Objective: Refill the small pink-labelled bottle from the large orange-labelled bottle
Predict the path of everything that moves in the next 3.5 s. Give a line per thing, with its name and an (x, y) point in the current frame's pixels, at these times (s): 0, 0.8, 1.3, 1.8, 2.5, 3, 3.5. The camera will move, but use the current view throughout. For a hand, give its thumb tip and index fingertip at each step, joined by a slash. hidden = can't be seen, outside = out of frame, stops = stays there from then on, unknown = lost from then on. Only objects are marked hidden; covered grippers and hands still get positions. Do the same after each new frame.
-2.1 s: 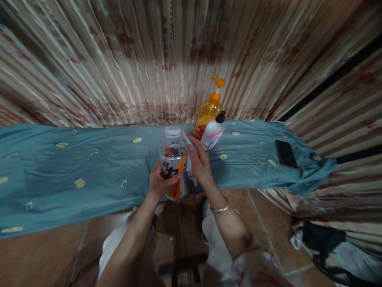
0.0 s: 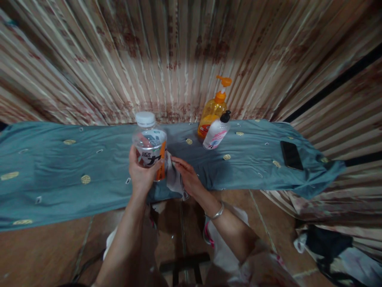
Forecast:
large clear bottle with orange and white label: (152, 149) (173, 160) (176, 169) (178, 170) (176, 166) (174, 163) (131, 150)
white wipe cloth: (174, 177) (186, 147) (193, 156) (193, 156) (193, 159) (191, 169) (177, 192)
left hand: (164, 159)/(143, 145) (180, 169)/(168, 154) (182, 176)/(175, 164) (177, 173)/(173, 161) unknown
right hand: (174, 163)/(170, 159) (186, 150)/(181, 137) (194, 147)/(186, 138) (193, 147)/(188, 138) (191, 149)/(185, 138) (184, 154)/(177, 151) (168, 168)/(165, 172)

